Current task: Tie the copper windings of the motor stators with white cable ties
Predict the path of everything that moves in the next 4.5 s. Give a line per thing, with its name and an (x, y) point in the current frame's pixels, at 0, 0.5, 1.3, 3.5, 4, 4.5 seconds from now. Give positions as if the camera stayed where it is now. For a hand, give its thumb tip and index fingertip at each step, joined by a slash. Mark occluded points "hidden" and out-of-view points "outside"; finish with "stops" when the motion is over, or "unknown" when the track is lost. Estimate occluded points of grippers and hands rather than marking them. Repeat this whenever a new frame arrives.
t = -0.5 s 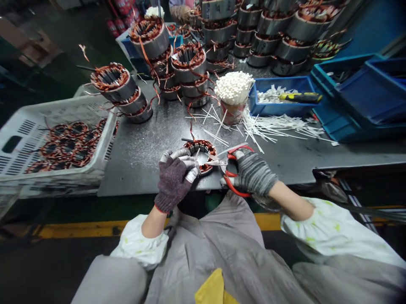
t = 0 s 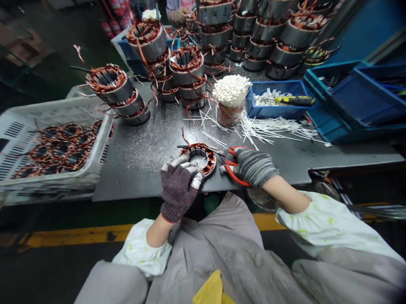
red-handled scissors: (231, 164) (229, 178) (252, 147) stops
copper-wound stator: (199, 161) (198, 163) (131, 129) (89, 65) stops
copper-wound stator: (187, 66) (187, 66) (187, 66) (200, 153) (200, 157) (198, 156)
left hand: (198, 175)/(198, 173) (181, 169)/(186, 165) (140, 132)/(136, 122) (200, 172)/(203, 162) (192, 140)/(192, 138) (192, 198)/(198, 189)
right hand: (225, 168)/(235, 158) (227, 184)/(234, 175) (228, 161)/(226, 154) unknown

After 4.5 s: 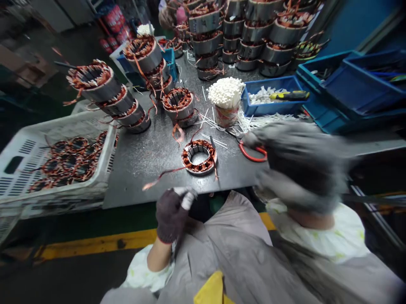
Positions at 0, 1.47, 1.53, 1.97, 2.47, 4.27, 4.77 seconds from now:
left hand: (196, 198)/(202, 189) (197, 167)/(197, 157) (198, 168)/(200, 159) (201, 169)/(204, 161) (199, 173)/(202, 163) unknown

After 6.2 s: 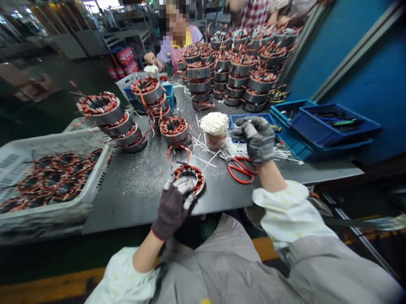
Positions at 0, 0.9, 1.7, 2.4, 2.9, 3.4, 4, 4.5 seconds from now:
white cable tie: hidden (200, 190) (200, 165) (210, 176) (215, 170) (215, 170) (206, 175) (205, 153)
left hand: (191, 196)/(195, 187) (194, 188)/(197, 183) (197, 189)/(196, 182) (182, 199)/(186, 186) (184, 200)/(192, 193) (185, 182)/(188, 178) (185, 193)/(185, 174) (205, 203)/(210, 193)
right hand: (242, 125)/(240, 127) (201, 189)/(205, 192) (216, 165)/(210, 172) (196, 185)/(187, 177) (198, 184)/(194, 181) (190, 198)/(187, 188) (221, 182)/(214, 172) (205, 187)/(197, 180)

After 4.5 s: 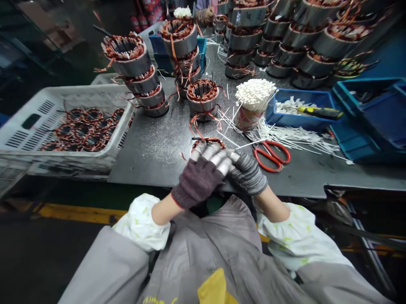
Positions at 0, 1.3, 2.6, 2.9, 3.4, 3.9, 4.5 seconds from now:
white cable tie: hidden hidden (221, 173) (222, 173) (215, 168) (227, 182) (222, 179)
left hand: (226, 179)/(234, 170) (205, 169)/(214, 161) (209, 167)/(211, 159) (209, 167)/(211, 160) (208, 166)/(211, 158) (208, 166)/(211, 156) (207, 161)/(205, 149)

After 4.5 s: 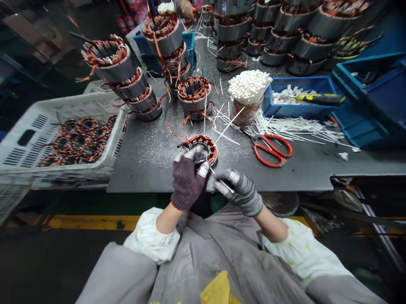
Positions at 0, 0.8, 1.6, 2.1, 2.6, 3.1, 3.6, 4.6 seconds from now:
red-handled scissors: (266, 147) (266, 147) (266, 147) (266, 147) (266, 147) (265, 149) (286, 156) (248, 160)
copper-wound stator: (200, 153) (199, 151) (197, 152) (198, 152) (212, 161) (215, 164) (215, 157) (213, 157)
white cable tie: (221, 180) (212, 164) (216, 168) (227, 172) (247, 144) (252, 147) (252, 147) hidden
left hand: (204, 162)/(201, 150) (206, 164)/(208, 158) (209, 170)/(213, 162) (209, 166)/(210, 160) (213, 178)/(215, 173) (219, 176)/(217, 174) (212, 171)/(210, 167) (211, 170)/(208, 170)
right hand: (214, 180)/(212, 175) (215, 169)/(214, 167) (214, 166)/(212, 165) (225, 157)/(224, 165) (223, 168)/(221, 172) (260, 146)/(274, 147) (272, 160)/(272, 151) (236, 166)/(246, 153)

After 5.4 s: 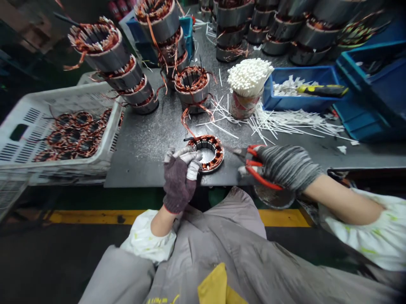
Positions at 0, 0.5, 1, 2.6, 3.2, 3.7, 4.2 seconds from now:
red-handled scissors: (255, 163) (244, 149) (249, 134) stops
copper-wound stator: (206, 155) (198, 155) (125, 134) (128, 132) stops
copper-wound stator: (192, 84) (192, 84) (192, 84) (203, 151) (199, 151) (199, 147) (202, 147)
left hand: (196, 165)/(202, 157) (213, 169)/(211, 152) (139, 133)/(134, 127) (185, 152)/(193, 151) (201, 167)/(201, 152) (200, 163)/(205, 154) (207, 162)/(213, 153)
right hand: (245, 166)/(259, 162) (244, 150)/(251, 143) (240, 154)/(239, 143) (231, 137)/(232, 135) (202, 164)/(204, 160) (235, 124)/(235, 132) (285, 66)/(280, 75)

